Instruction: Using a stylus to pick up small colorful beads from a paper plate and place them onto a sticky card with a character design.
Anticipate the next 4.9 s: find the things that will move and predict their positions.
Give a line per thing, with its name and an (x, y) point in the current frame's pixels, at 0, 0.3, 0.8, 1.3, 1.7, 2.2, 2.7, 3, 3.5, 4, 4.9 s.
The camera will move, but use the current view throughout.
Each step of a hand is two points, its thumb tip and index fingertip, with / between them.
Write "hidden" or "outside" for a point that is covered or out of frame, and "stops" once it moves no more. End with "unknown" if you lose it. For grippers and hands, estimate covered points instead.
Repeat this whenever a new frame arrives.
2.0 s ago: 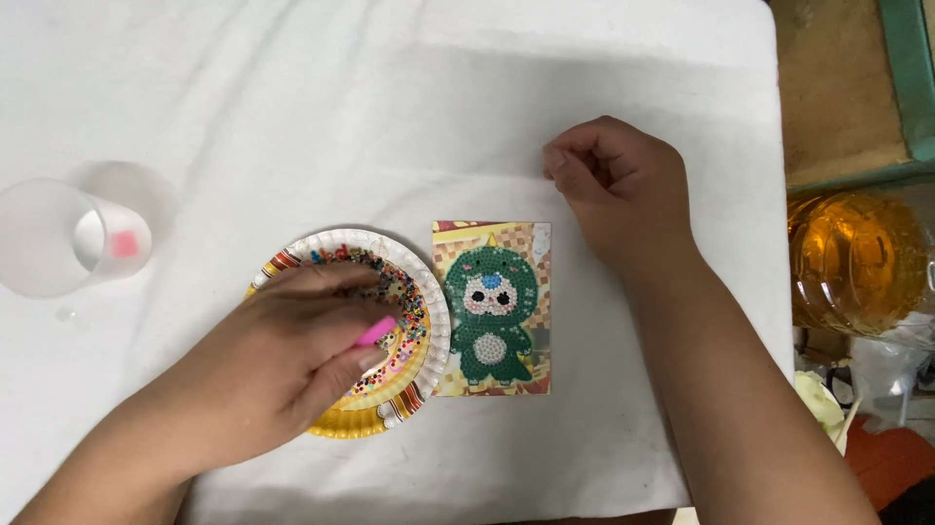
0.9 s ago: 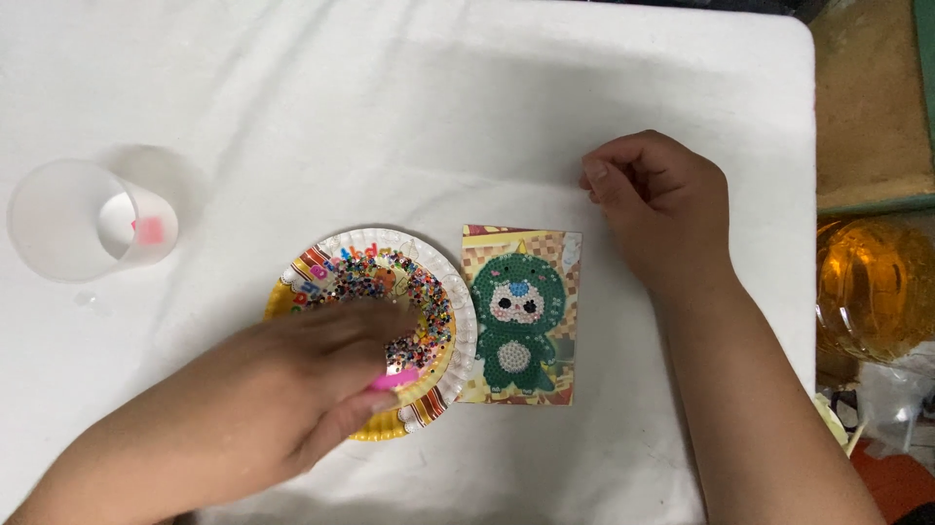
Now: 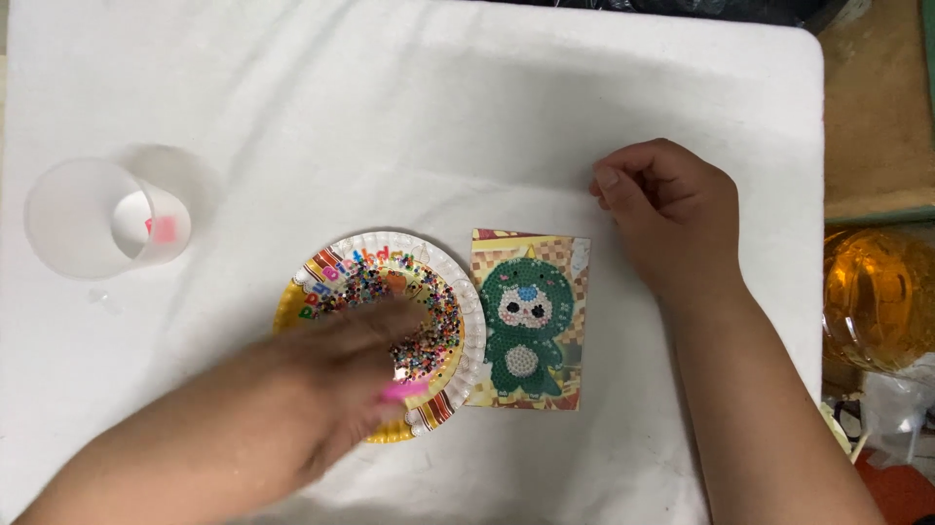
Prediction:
pink stylus pen: (400, 392) (400, 424) (273, 263) (287, 264) (318, 274) (320, 274) (273, 257) (226, 217) (293, 235) (302, 244) (334, 237)
left hand: (403, 417)/(403, 392) (403, 448)/(444, 416) (304, 284)/(328, 310) (306, 261)/(325, 288) (336, 278)/(336, 293) (334, 279)/(342, 292) (296, 245)/(317, 271) (253, 215)/(266, 225) (329, 256)/(324, 258) (331, 262)/(327, 275) (378, 261)/(370, 248)

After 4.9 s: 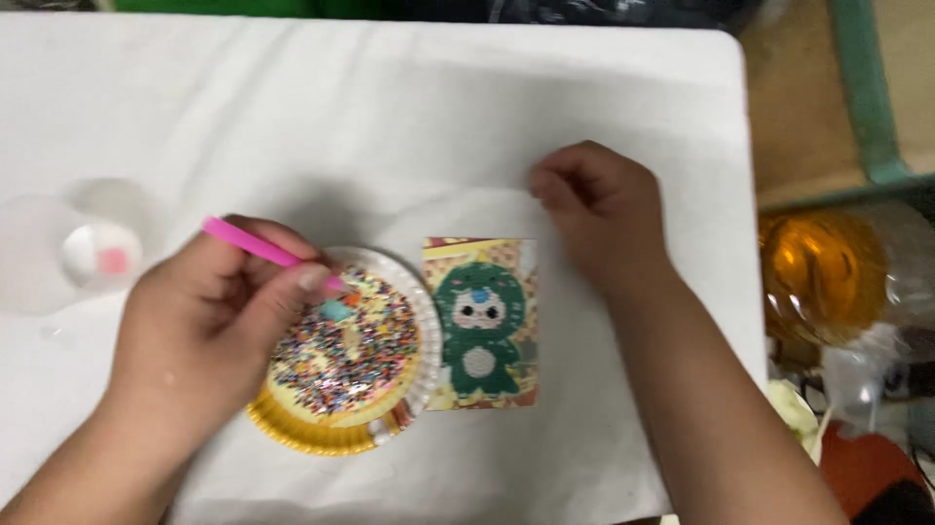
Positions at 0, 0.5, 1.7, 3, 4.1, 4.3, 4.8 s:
pink stylus pen: (275, 255) (513, 252) (507, 251) (509, 254) (501, 296) (501, 298) (504, 288)
left hand: (322, 276)/(313, 264) (525, 273)/(521, 272) (523, 273)/(517, 272) (524, 275)/(520, 274) (474, 294)/(500, 280) (478, 293)/(498, 284) (487, 287)/(498, 279)

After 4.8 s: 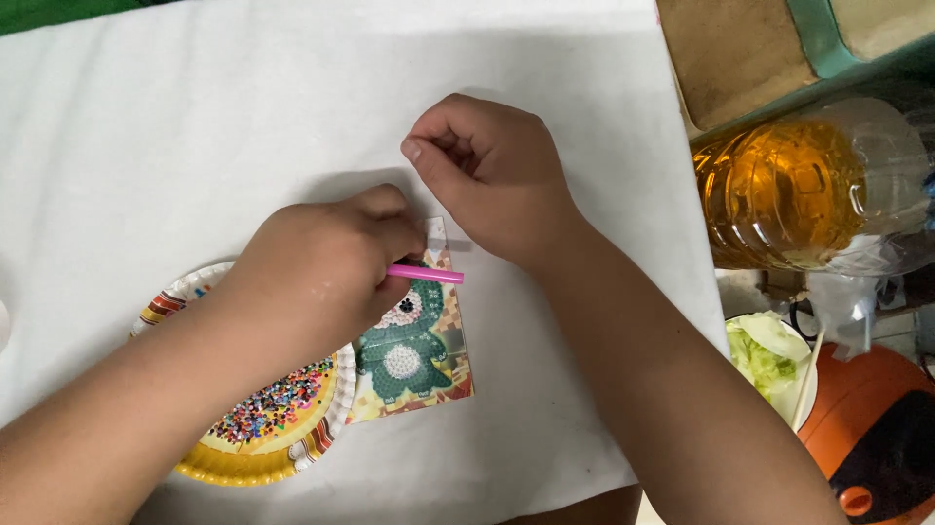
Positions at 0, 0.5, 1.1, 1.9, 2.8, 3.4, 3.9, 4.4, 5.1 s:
pink stylus pen: (413, 273) (416, 268) (398, 234) (390, 212) (434, 236) (154, 354) (92, 377) (76, 373) (82, 368)
left hand: (394, 276)/(405, 264) (395, 270)/(410, 262) (388, 242)/(400, 241) (388, 220)/(388, 232) (355, 232)/(399, 202) (187, 353)/(188, 375) (130, 364)/(153, 347) (115, 362)/(139, 344) (110, 363)/(139, 327)
right hand: (419, 147)/(419, 165) (415, 149)/(415, 164) (419, 150)/(416, 163) (426, 136)/(427, 158) (424, 138)/(419, 152) (423, 160)/(411, 170) (407, 235)/(400, 213) (409, 222)/(412, 222) (423, 201)/(419, 212)

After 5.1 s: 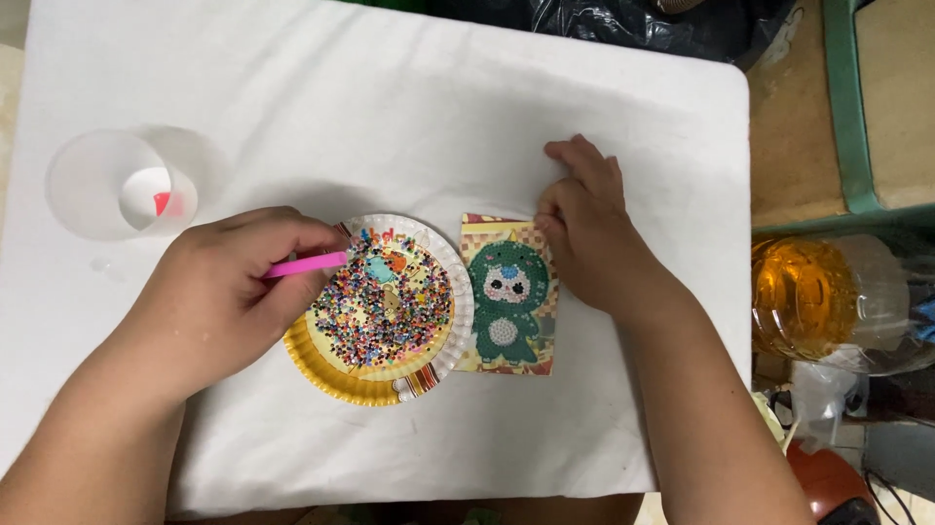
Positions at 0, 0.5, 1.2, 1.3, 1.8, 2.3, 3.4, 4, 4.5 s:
pink stylus pen: (298, 265) (278, 251) (309, 243) (314, 247) (291, 219) (316, 171) (324, 319) (331, 330) (334, 322)
paper plate of colorful beads: (377, 309) (377, 309) (375, 318) (383, 304) (405, 262) (474, 277) (446, 347) (450, 342) (453, 340)
left hand: (317, 268)/(347, 247) (315, 248)/(314, 254) (310, 253)/(295, 256) (316, 258)/(312, 263) (313, 243)/(298, 250) (357, 165)/(376, 197) (342, 337)/(368, 325) (359, 346)/(368, 345) (366, 335)/(369, 335)
right hand: (553, 220)/(551, 227) (538, 226)/(535, 241) (428, 322)/(428, 316) (450, 304)/(445, 289) (501, 261)/(499, 200) (563, 247)/(551, 206) (539, 305)/(512, 253) stops

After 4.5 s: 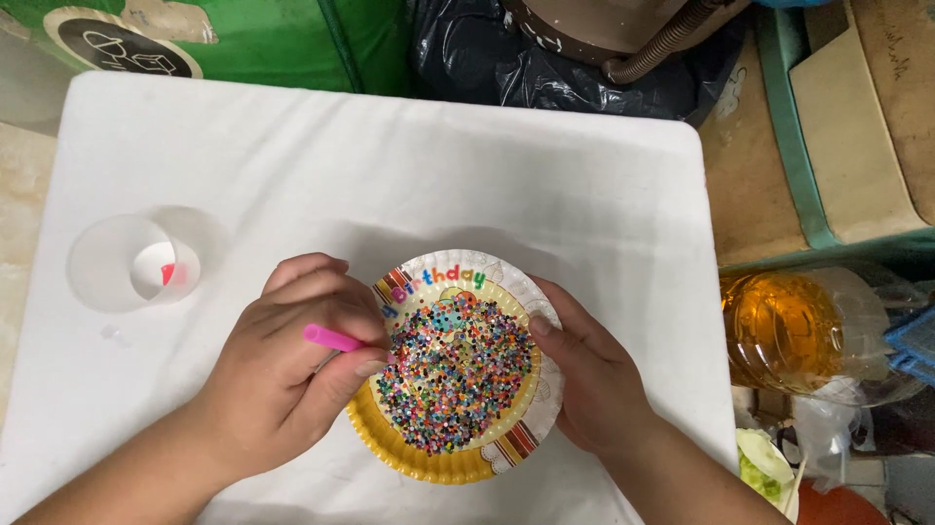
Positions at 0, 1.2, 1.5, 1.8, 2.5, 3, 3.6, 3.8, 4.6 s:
pink stylus pen: (345, 343) (350, 315) (431, 257) (520, 265) (533, 258) (537, 258) (509, 226) (500, 216) (216, 453)
paper plate of colorful beads: (454, 366) (466, 337) (574, 203) (582, 186) (583, 185) (583, 185) (583, 185) (580, 180) (342, 404)
left hand: (373, 352)/(376, 355) (376, 326)/(399, 324) (445, 277)/(446, 280) (519, 285)/(516, 288) (534, 280)/(524, 280) (538, 281)/(529, 278) (507, 234)/(501, 255) (495, 215)/(495, 239) (260, 423)/(267, 450)
right hand: (536, 323)/(508, 279) (551, 300)/(526, 264) (646, 211)/(631, 174) (649, 201)/(644, 171) (657, 193)/(651, 165) (659, 191)/(652, 164) (659, 192)/(652, 165) (657, 192)/(657, 169) (433, 371)/(421, 326)

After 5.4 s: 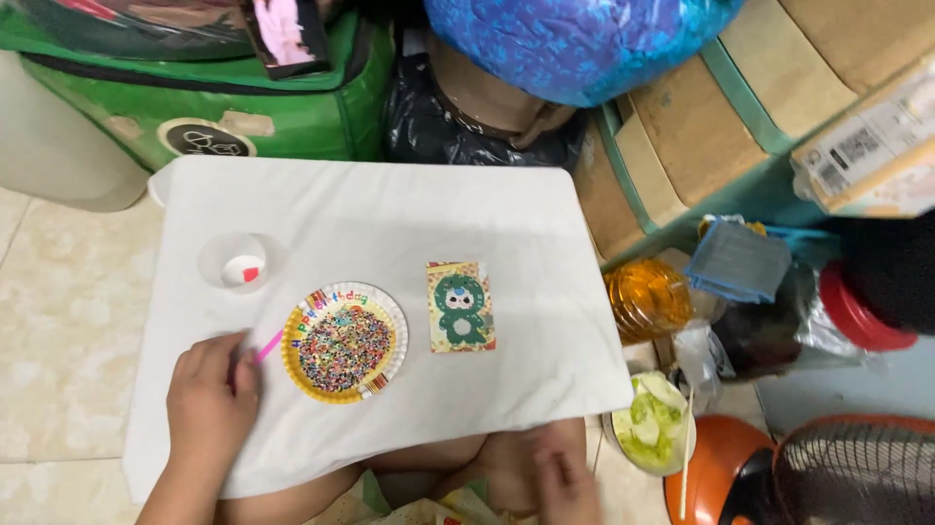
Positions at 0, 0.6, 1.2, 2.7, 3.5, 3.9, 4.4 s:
small table with white cloth: (373, 303) (373, 303) (373, 303) (360, 315) (378, 330) (366, 332) (369, 332)
left hand: (245, 359)/(241, 335) (246, 356)/(248, 341) (250, 360)/(251, 346) (165, 373)/(141, 362) (174, 400)/(164, 376) (170, 408)/(140, 385) (157, 433)/(151, 411)
right hand: (540, 455)/(543, 445) (628, 432)/(623, 438) (723, 445)/(720, 443) (559, 456)/(528, 443) (633, 385)/(629, 398) (630, 395)/(636, 395) (484, 415)/(494, 299)

